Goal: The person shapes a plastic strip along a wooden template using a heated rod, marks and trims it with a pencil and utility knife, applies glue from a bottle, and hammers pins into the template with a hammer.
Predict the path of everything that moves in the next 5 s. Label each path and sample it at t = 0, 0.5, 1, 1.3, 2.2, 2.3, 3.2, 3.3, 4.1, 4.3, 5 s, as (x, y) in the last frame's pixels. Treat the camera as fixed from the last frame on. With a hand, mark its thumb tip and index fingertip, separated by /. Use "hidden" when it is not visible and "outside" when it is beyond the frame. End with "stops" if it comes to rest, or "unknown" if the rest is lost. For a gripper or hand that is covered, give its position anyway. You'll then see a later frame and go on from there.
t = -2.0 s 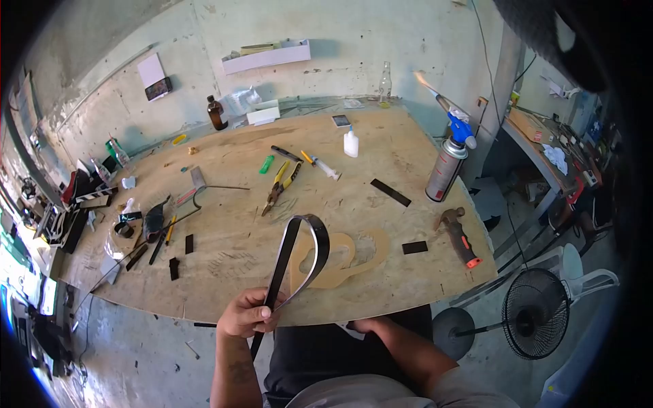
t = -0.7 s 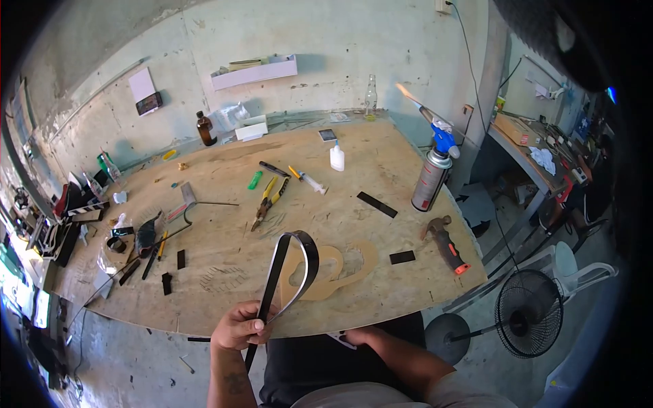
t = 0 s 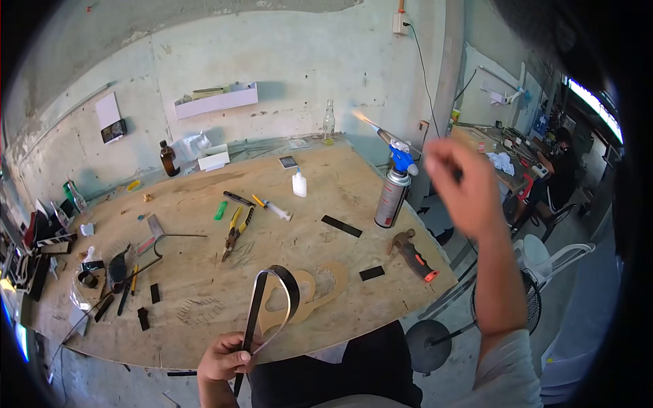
long black plastic strip: (254, 304) (254, 300) (256, 300) (256, 299) (255, 298) (254, 297) (272, 350) (271, 353) (261, 354) stops
thin metal rod: (395, 139) (397, 139) (396, 139) (394, 137) (398, 135) (399, 138) (385, 279) (375, 305) (329, 341) stops
left hand: (246, 356)/(258, 347) (245, 353)/(257, 340) (246, 354)/(259, 341) (245, 355)/(260, 343) (245, 352)/(258, 341) (245, 351)/(258, 340) (263, 377)/(255, 352) (263, 377)/(255, 353) (255, 375)/(244, 358) stops
right hand: (428, 168)/(428, 151) (408, 144)/(419, 132) (408, 152)/(418, 142) (412, 152)/(415, 143) (415, 147)/(417, 139) (414, 150)/(416, 141) (400, 324)/(398, 305) (392, 345)/(389, 328) (366, 373)/(352, 358) stops

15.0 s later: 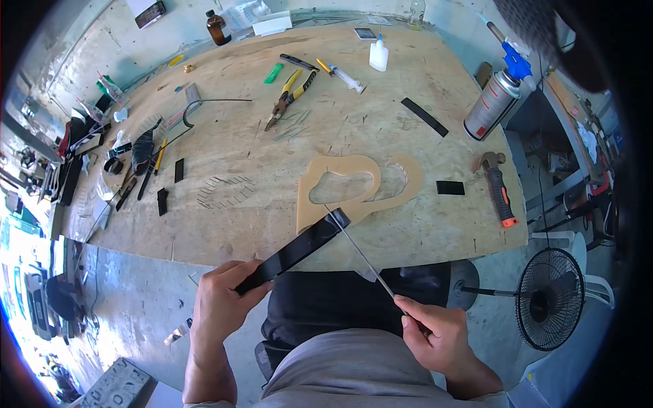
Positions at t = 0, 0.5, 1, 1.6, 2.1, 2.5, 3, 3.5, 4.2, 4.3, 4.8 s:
long black plastic strip: (280, 261) (280, 261) (280, 260) (280, 261) (279, 260) (279, 260) (272, 265) (240, 242) (221, 184) (229, 187) (278, 211)
thin metal rod: (366, 261) (366, 261) (366, 261) (367, 260) (366, 260) (367, 260) (368, 270) (526, 182) (512, 181) stops
left hand: (268, 289)/(261, 264) (268, 289)/(261, 264) (269, 288)/(262, 264) (268, 287)/(261, 264) (267, 287)/(260, 264) (267, 288)/(261, 264) (259, 294)/(252, 266) (219, 290)/(213, 246) (170, 233)/(173, 186) (165, 233)/(175, 187) (157, 178)/(175, 190)
right hand: (405, 321)/(398, 296) (405, 321)/(398, 295) (406, 321)/(398, 295) (406, 320)/(398, 295) (407, 320)/(399, 294) (407, 318)/(400, 293) (408, 327)/(401, 300) (528, 209)/(529, 202) (542, 93)/(554, 95) (527, 77)/(542, 83) (533, 76)/(545, 91)

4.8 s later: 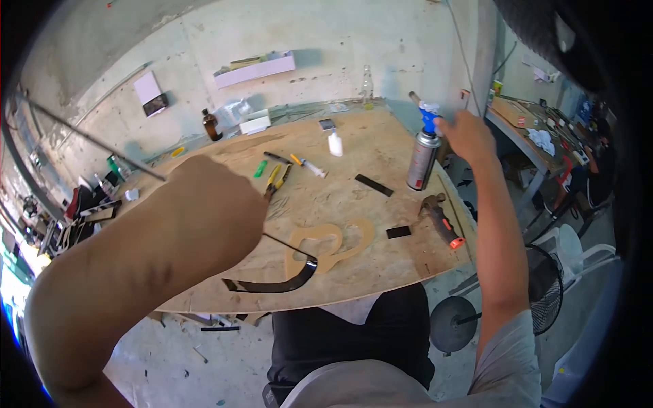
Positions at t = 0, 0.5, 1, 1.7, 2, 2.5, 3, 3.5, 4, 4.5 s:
long black plastic strip: (268, 236) (312, 235) (348, 188) (359, 174) (359, 179) (363, 185) (357, 194) (354, 212) (360, 185) (353, 185)
left hand: (226, 221)/(226, 231) (283, 207)/(276, 212) (328, 154)/(320, 159) (355, 155)/(354, 158) (360, 163)/(358, 165) (362, 171)/(364, 175) (360, 181)/(362, 183) (361, 197)/(360, 201) (361, 206)/(359, 210) (353, 207)/(352, 209)
right hand: (436, 126)/(453, 130) (334, 282)/(341, 270) (372, 261)/(381, 253) (360, 236)/(374, 243) (350, 234)/(363, 240) (356, 218)/(365, 221) (355, 222)/(361, 224) (361, 223)/(361, 220) (363, 227)/(365, 226) (359, 223)/(358, 220)

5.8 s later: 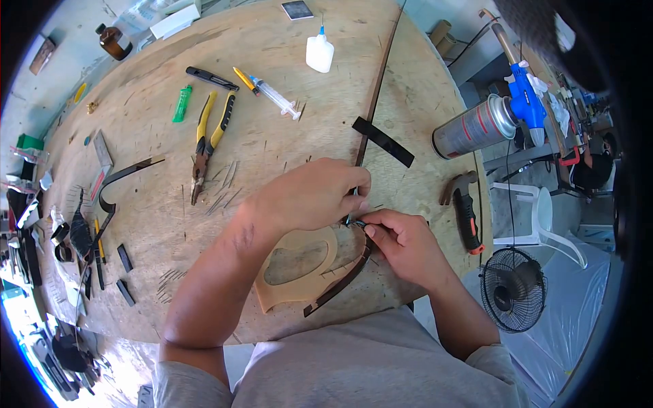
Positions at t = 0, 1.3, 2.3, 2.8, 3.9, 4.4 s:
long black plastic strip: (361, 156) (368, 151) (378, 136) (373, 152) (370, 147) (364, 157)
left hand: (362, 204)/(355, 195) (364, 202)/(362, 185) (360, 185)/(367, 142) (363, 190)/(359, 164) (363, 187)/(355, 157) (360, 184)/(356, 143)

